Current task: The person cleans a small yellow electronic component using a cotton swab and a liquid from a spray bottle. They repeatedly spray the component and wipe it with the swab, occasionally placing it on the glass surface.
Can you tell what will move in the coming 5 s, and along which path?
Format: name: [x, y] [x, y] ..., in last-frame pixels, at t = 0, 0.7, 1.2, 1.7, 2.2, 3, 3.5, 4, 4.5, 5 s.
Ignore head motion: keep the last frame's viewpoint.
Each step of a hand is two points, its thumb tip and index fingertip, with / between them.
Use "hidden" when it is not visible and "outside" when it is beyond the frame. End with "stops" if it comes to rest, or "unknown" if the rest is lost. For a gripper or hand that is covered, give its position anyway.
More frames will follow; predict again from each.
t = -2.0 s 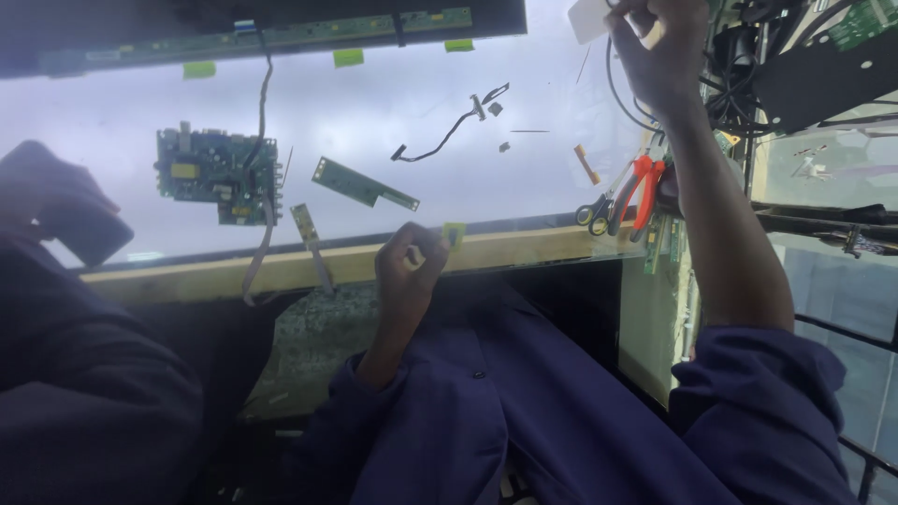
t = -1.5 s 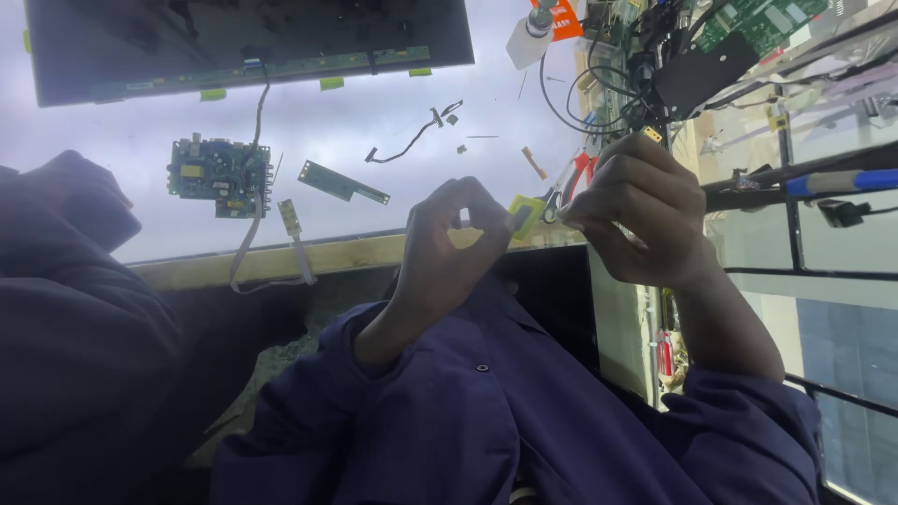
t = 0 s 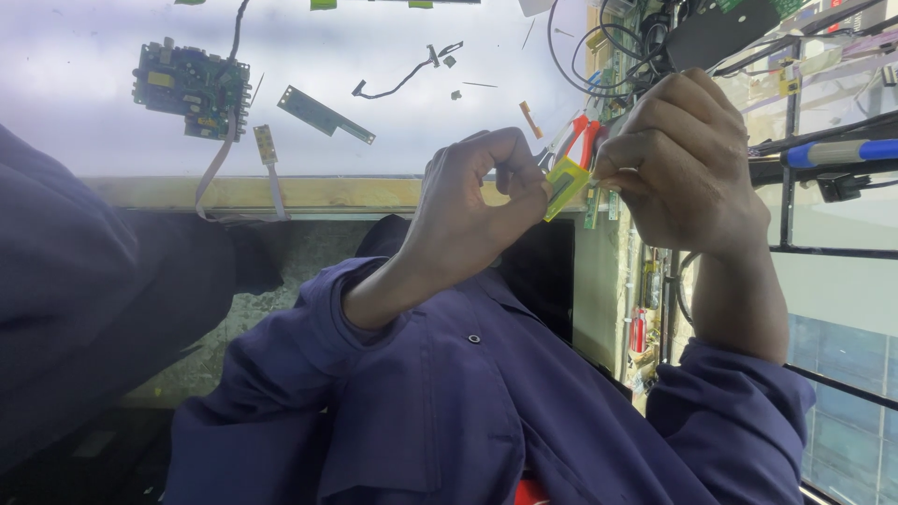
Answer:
small yellow flexible electronic component: [564, 187] [565, 183] [563, 176] [558, 165] [508, 142] [343, 161] [338, 160] [354, 160] [499, 157] [560, 196]
small white cotton swab: [593, 182] [582, 187] [575, 190] [551, 204] hidden hidden hidden hidden [558, 141] [592, 198]
left hand: [543, 190]/[530, 197] [542, 189]/[522, 195] [541, 181]/[520, 190] [535, 172]/[519, 181] [491, 146]/[476, 156] [333, 164]/[330, 178] [329, 162]/[326, 174] [342, 156]/[338, 174] [478, 157]/[467, 168] [534, 201]/[522, 206]
right hand: [605, 175]/[606, 168] [603, 156]/[607, 187] [573, 177]/[597, 188] [551, 198]/[599, 214] [600, 96]/[613, 114] outside outside outside [569, 120]/[573, 132] [603, 170]/[606, 187]

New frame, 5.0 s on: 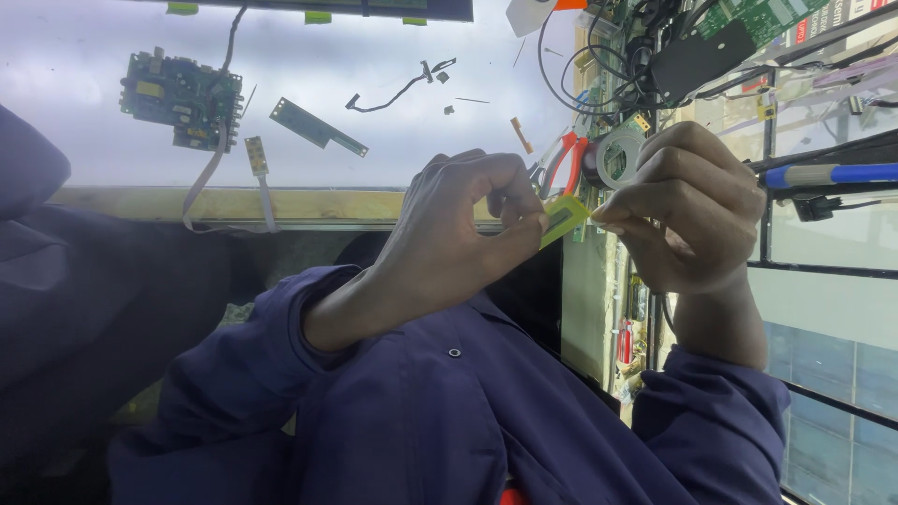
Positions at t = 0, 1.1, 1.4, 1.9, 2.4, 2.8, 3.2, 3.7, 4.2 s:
small yellow flexible electronic component: [561, 219] [560, 230] [562, 229] [533, 242] [395, 224] [419, 185] [417, 147] [411, 137] [411, 131]
small white cotton swab: [592, 220] hidden hidden [638, 222] [567, 175] [499, 149] hidden hidden hidden
left hand: [535, 223]/[524, 228] [537, 230]/[532, 236] [537, 231]/[533, 235] [516, 244]/[497, 247] [385, 220]/[381, 228] [411, 187]/[407, 196] [408, 151]/[404, 159] [400, 142]/[399, 147] [403, 134]/[399, 142]
right hand: [603, 195]/[605, 210] [594, 188]/[609, 224] [594, 200]/[610, 224] [675, 202]/[647, 215] [568, 168]/[568, 169] [502, 144]/[503, 152] [546, 28]/[557, 54] unknown

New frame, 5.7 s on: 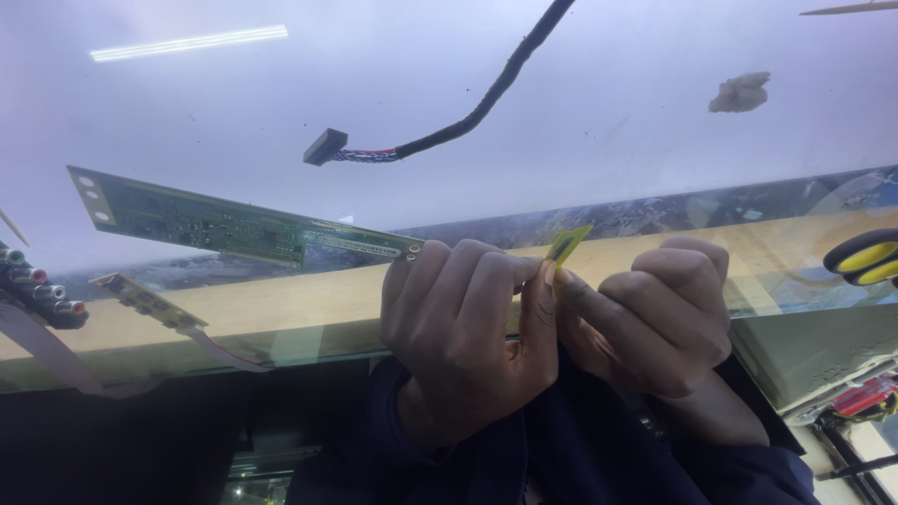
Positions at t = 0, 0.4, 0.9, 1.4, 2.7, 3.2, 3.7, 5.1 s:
small yellow flexible electronic component: [565, 245] [568, 246] [572, 245] [573, 245] [579, 243] [579, 253] [579, 256] [595, 298]
small white cotton swab: hidden [583, 266] [591, 258] [599, 250] [614, 243] [623, 250] hidden outside
left hand: [541, 255]/[525, 292] [546, 257]/[527, 293] [549, 257]/[528, 296] [549, 255]/[527, 296] [550, 251]/[529, 296] [554, 260]/[533, 300] [552, 266]/[534, 299] [555, 301]/[538, 351]
right hand: [566, 274]/[562, 279] [583, 264]/[583, 279] [593, 255]/[593, 274] [603, 248]/[602, 266] [629, 231]/[621, 262] [642, 242]/[630, 267] [575, 289]/[565, 292] outside

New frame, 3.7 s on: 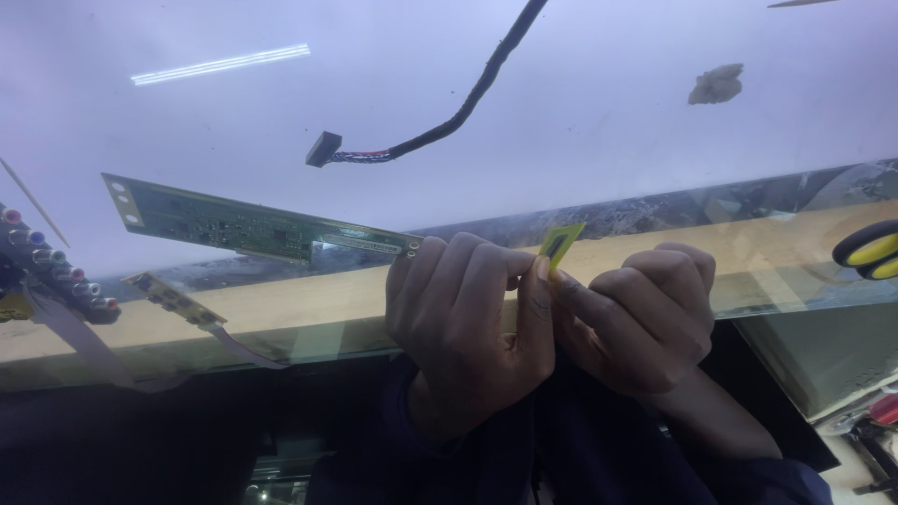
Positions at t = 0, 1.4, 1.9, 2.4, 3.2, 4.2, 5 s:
small yellow flexible electronic component: [560, 244] [573, 284] [561, 309] [559, 315] [560, 261] stops
small white cotton swab: hidden outside hidden hidden hidden hidden [597, 263]
left hand: [532, 253]/[520, 287] [535, 287]/[521, 336] [517, 309]/[499, 355] [510, 316]/[501, 357] [528, 270]/[517, 306] [531, 267]/[518, 305] [538, 268]/[524, 304]
right hand: [562, 279]/[555, 283] outside unknown

